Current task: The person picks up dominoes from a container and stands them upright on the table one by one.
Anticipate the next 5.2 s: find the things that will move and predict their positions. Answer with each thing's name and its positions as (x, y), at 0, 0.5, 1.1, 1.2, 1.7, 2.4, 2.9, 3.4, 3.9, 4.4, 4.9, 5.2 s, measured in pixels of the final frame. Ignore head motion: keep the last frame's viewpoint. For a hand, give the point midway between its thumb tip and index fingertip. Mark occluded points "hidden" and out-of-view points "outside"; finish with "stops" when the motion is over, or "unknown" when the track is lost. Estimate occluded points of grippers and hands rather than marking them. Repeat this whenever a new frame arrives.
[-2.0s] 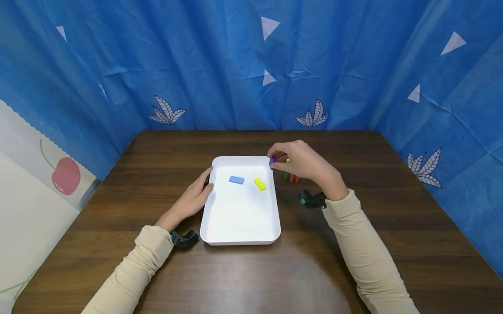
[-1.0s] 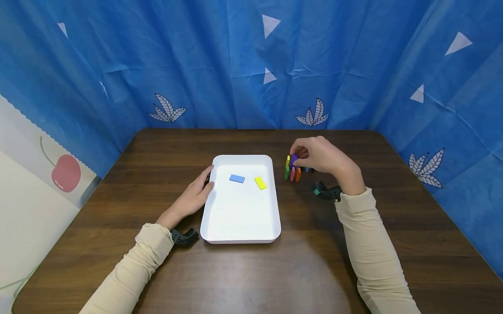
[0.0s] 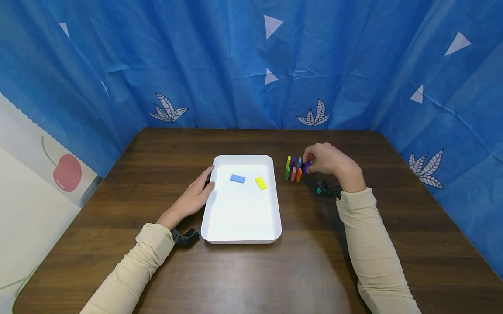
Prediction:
right hand: (307, 168) (304, 175) (305, 175) (304, 174) (301, 174) (303, 173) (287, 157) (267, 165) (258, 175) (257, 181) (257, 185) (257, 185)

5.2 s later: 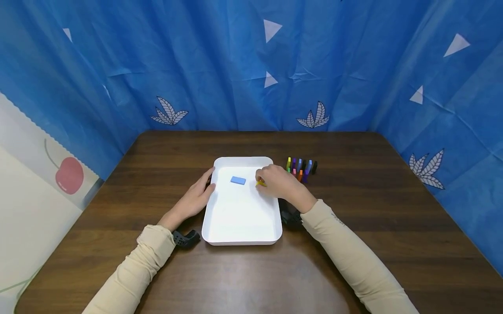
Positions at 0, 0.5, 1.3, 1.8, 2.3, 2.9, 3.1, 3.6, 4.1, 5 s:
yellow domino: (261, 182) (264, 176) (276, 173) (284, 169) (294, 168) (306, 168) (309, 169) (313, 171) (311, 176) (310, 176)
right hand: (257, 186) (262, 179) (275, 172) (286, 168) (296, 167) (309, 166) (312, 166) (315, 169) (314, 173) (306, 165)

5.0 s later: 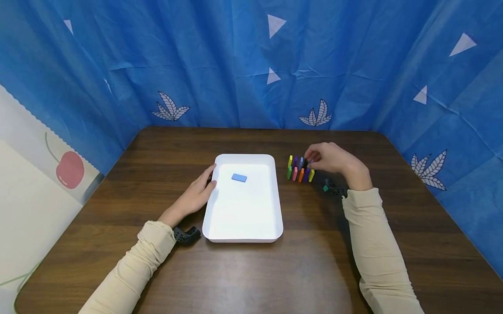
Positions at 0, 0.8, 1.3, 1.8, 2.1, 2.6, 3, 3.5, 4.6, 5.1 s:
light blue domino: (239, 177) (239, 177) (239, 177) (239, 177) (239, 177) (241, 181) (243, 184) (244, 186) (266, 171) (282, 168)
right hand: (308, 164) (274, 162) (256, 171) (247, 182) (245, 186) (247, 188) (248, 189) (248, 187) (267, 170) (283, 165)

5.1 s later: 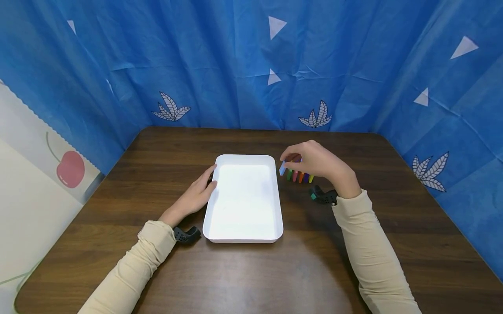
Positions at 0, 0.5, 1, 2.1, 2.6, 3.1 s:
light blue domino: (283, 168) (299, 167) (315, 168) (318, 176) stops
right hand: (284, 165) (301, 163) (316, 164) (319, 173) (318, 173) unknown

